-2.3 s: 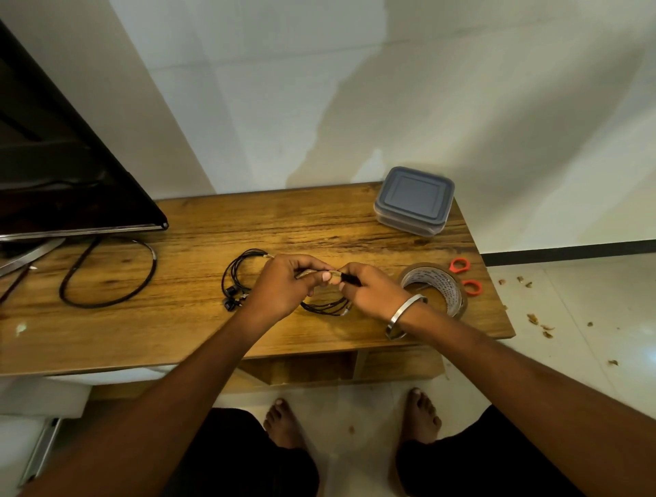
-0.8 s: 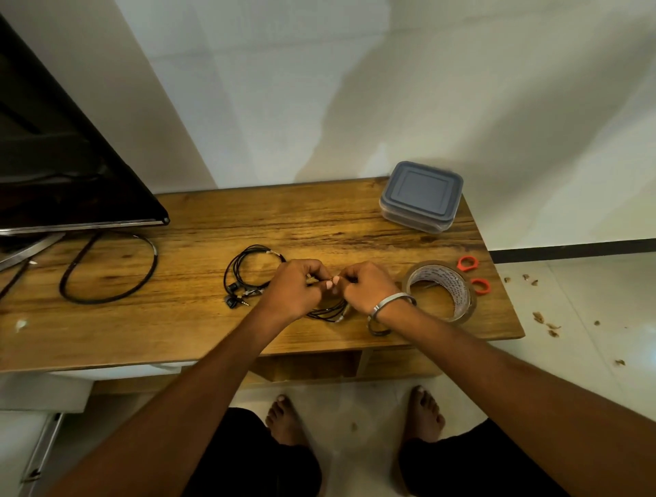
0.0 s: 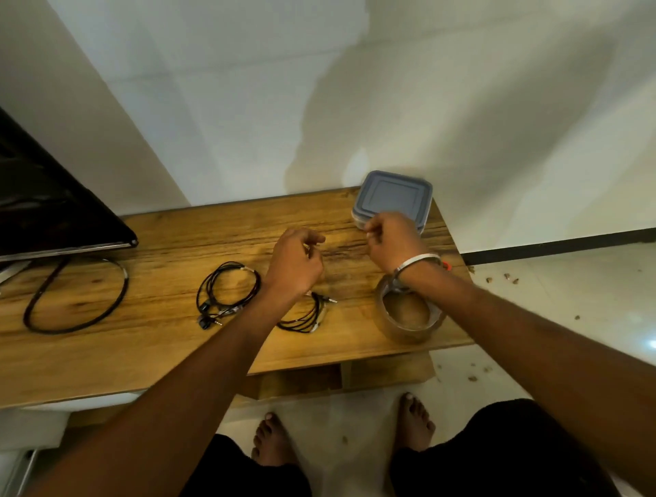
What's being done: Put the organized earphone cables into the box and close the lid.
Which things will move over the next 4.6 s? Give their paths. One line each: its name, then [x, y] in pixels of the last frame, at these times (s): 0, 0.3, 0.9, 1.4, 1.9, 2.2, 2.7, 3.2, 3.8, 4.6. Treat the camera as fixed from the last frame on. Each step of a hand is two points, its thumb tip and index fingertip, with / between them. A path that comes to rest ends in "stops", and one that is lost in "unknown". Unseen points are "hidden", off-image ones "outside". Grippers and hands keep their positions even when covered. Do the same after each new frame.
black earphones, small taped coil: [305, 313] [305, 313] [305, 313] [305, 313] [305, 313] [305, 313] [305, 313] [305, 313] [305, 313] [291, 320]
black earphones, larger loose coil: [228, 292] [228, 292] [228, 292] [228, 292] [228, 292] [228, 292] [228, 292] [228, 292] [234, 291] [209, 261]
clear plastic box: [391, 213] [391, 217] [353, 232] [286, 256] [273, 249] stops
grey square lid: [394, 199] [394, 197] [354, 214] [299, 237] [299, 237] [297, 234] [372, 199] [366, 229] [354, 235] [357, 231]
left hand: [314, 247]/[324, 238] [350, 208]/[349, 208] [314, 243]/[318, 239] [279, 274]/[283, 272] [280, 280]/[287, 276] [279, 279]/[285, 277] [276, 278]/[278, 278] [262, 271]/[262, 275] [215, 291]/[210, 299] [179, 237]/[183, 226]
right hand: [371, 232]/[366, 230] [422, 212]/[436, 202] [385, 221]/[392, 213] [319, 246]/[323, 222] [293, 271]/[287, 256] [287, 264]/[286, 250] [412, 189]/[417, 181] [396, 244]/[400, 246] [366, 244]/[370, 227] [298, 302]/[300, 284]

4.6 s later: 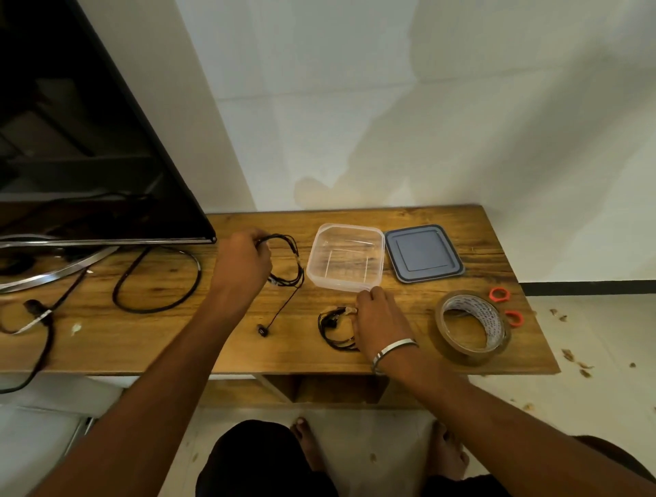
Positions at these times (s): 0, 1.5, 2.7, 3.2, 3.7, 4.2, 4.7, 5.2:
black earphones, small taped coil: [339, 328] [338, 337] [359, 267] [365, 274] [370, 275] [372, 274] [373, 275] hidden
black earphones, larger loose coil: [282, 263] [353, 258] [349, 266] [349, 266] [356, 270] [358, 271] [359, 271] hidden
clear plastic box: [346, 257] [346, 257] [358, 265] [359, 266] [370, 266] [371, 266] [370, 269] [373, 275]
grey square lid: [423, 253] [423, 253] [423, 253] [423, 253] [425, 248] [427, 236] [425, 200] [377, 256]
left hand: [261, 238]/[263, 229] [332, 242]/[337, 235] [322, 267]/[323, 262] [329, 262]/[322, 258] [332, 266]/[328, 241] [331, 267]/[327, 242] [333, 270]/[323, 246] [335, 265]/[326, 250]
right hand: [356, 310]/[358, 294] [360, 312]/[356, 301] [369, 240]/[371, 251] [390, 233]/[392, 234] [399, 284]/[405, 262] [414, 255]/[419, 240] [452, 217]/[461, 197] [413, 262]/[415, 264]

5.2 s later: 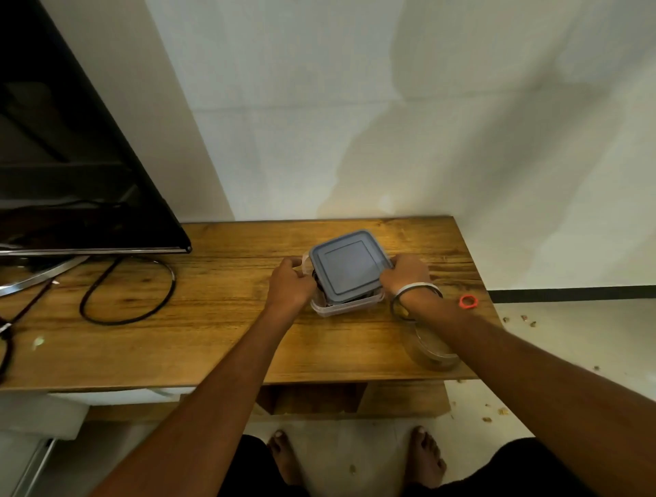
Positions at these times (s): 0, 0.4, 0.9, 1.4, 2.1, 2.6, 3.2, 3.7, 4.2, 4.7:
clear plastic box: [345, 284] [344, 284] [345, 285] [346, 285] [384, 258] [420, 245] [427, 246] stops
grey square lid: [351, 265] [343, 269] [344, 272] [345, 274] [385, 245] [422, 233] stops
brown packing tape roll: [436, 336] [436, 336] [436, 336] [436, 336] [436, 336] [436, 336] [437, 334] [407, 318] [410, 312] [408, 312]
left hand: [311, 275]/[302, 259] [318, 268]/[303, 256] [324, 289]/[314, 256] [328, 307]/[315, 252] [364, 269]/[347, 243] [402, 252]/[383, 230] [437, 300]/[413, 294] [390, 303]/[391, 292] [395, 300]/[389, 292] [393, 304]/[384, 297]
right hand: [387, 271]/[389, 273] [376, 277]/[380, 275] [379, 279]/[377, 276] [378, 270]/[375, 274] [416, 248]/[416, 242] [454, 237]/[453, 238] [451, 295]/[442, 289] [448, 312]/[449, 301] [453, 305]/[461, 291] [452, 316]/[463, 300]

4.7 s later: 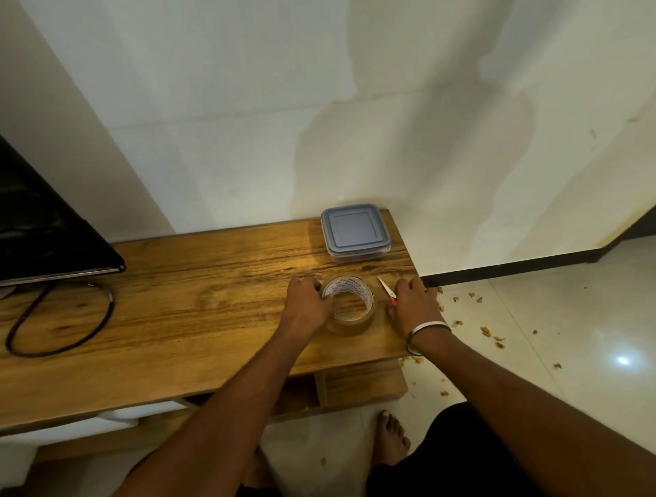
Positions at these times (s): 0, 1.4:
brown packing tape roll: [347, 303] [384, 287]
left hand: [332, 297]/[324, 292] [375, 280]/[363, 275]
right hand: [387, 302]/[397, 286] [324, 355]/[327, 336]

